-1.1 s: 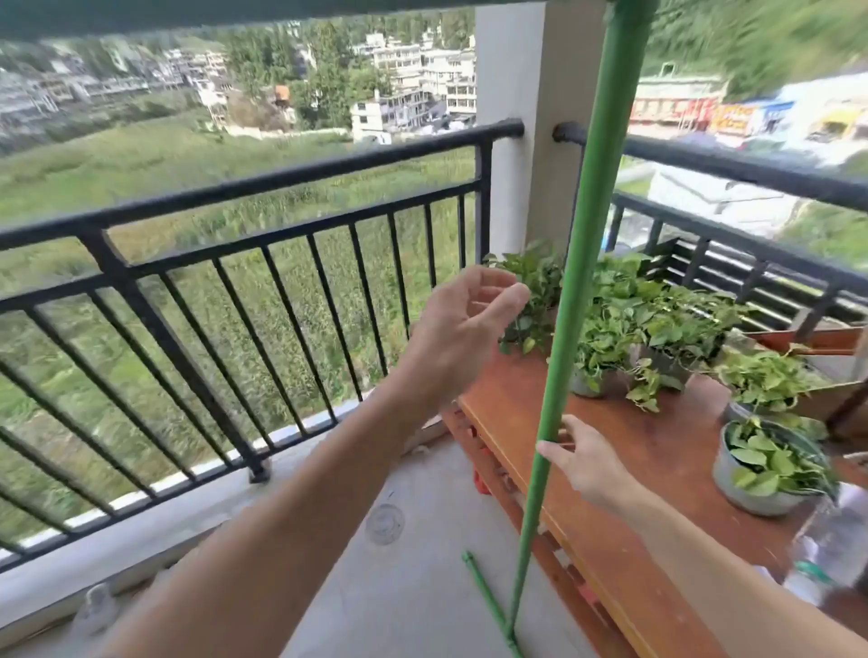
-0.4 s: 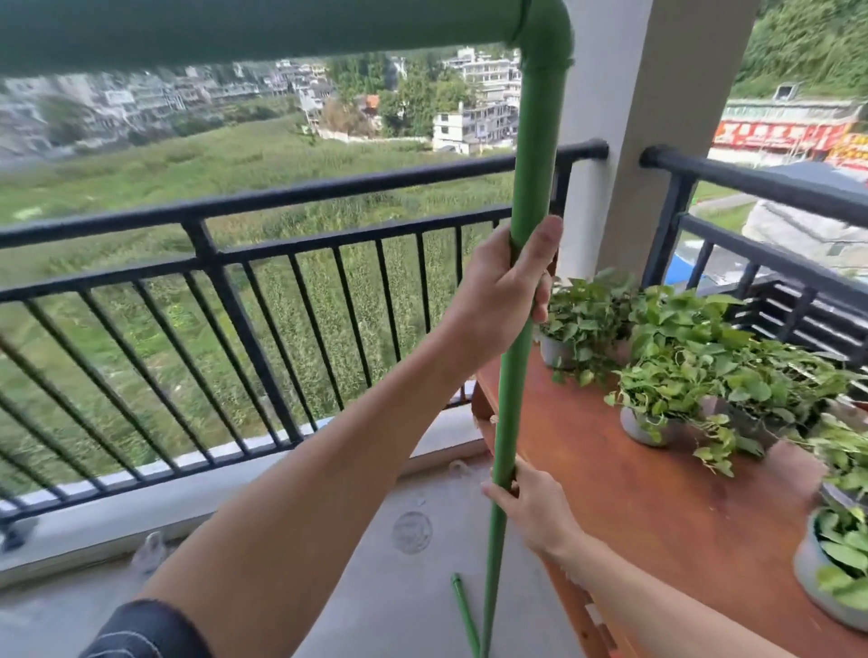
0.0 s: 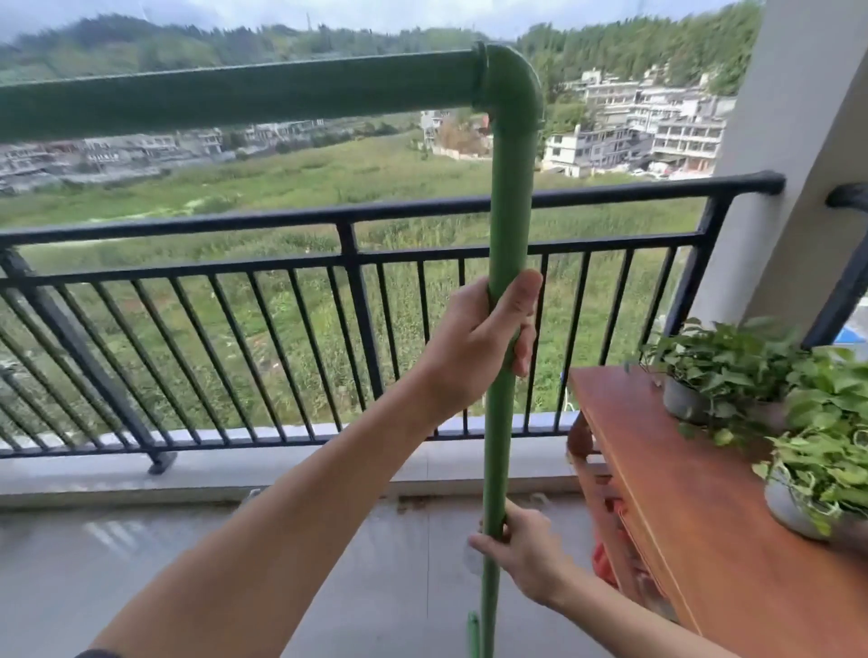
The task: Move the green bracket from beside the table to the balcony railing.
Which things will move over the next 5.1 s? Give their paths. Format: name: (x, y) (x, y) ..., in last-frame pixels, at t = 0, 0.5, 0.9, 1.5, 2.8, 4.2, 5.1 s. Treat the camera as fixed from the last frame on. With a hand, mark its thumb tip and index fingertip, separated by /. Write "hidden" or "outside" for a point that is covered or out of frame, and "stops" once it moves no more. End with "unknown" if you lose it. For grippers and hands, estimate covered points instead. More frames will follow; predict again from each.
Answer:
green pipe rack: (500, 393) (203, 269) (84, 316) outside outside (82, 241) outside
left hand: (538, 273)/(537, 310) (247, 286)/(269, 344) (172, 327)/(183, 398) outside outside (89, 212)/(84, 207) outside
right hand: (467, 537)/(489, 537) (292, 576)/(319, 572) outside/(286, 628) outside outside (136, 343)/(144, 339) outside

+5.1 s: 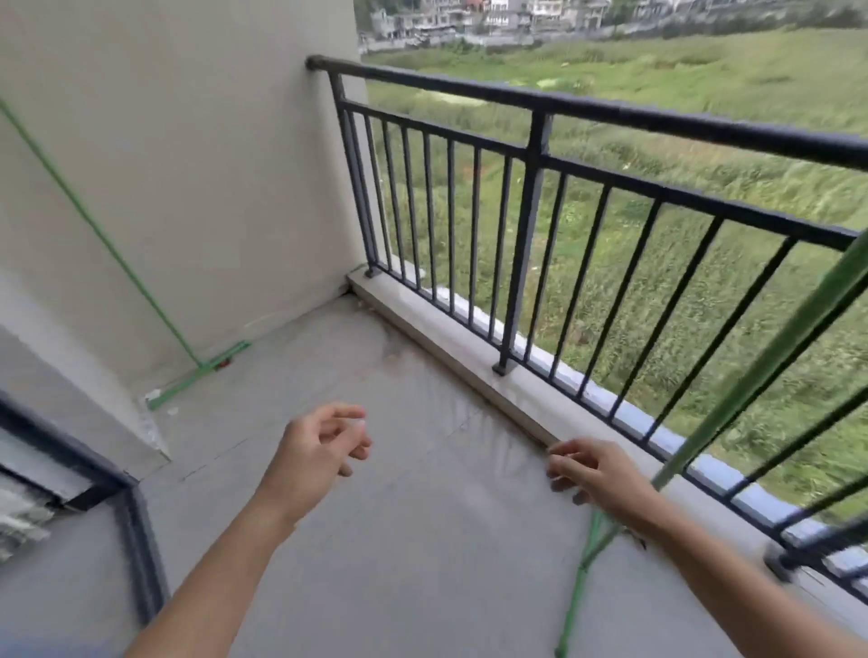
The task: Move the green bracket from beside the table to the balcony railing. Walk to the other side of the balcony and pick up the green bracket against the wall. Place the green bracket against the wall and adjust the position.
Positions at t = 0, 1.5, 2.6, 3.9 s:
green pipe rack: (108, 247) (108, 247) (4, 109) (161, 85)
left hand: (359, 427)/(366, 419) outside outside (139, 35)/(143, 45)
right hand: (552, 461)/(549, 462) (151, 251)/(145, 250) (85, 176)/(90, 179) (175, 123)/(182, 125)

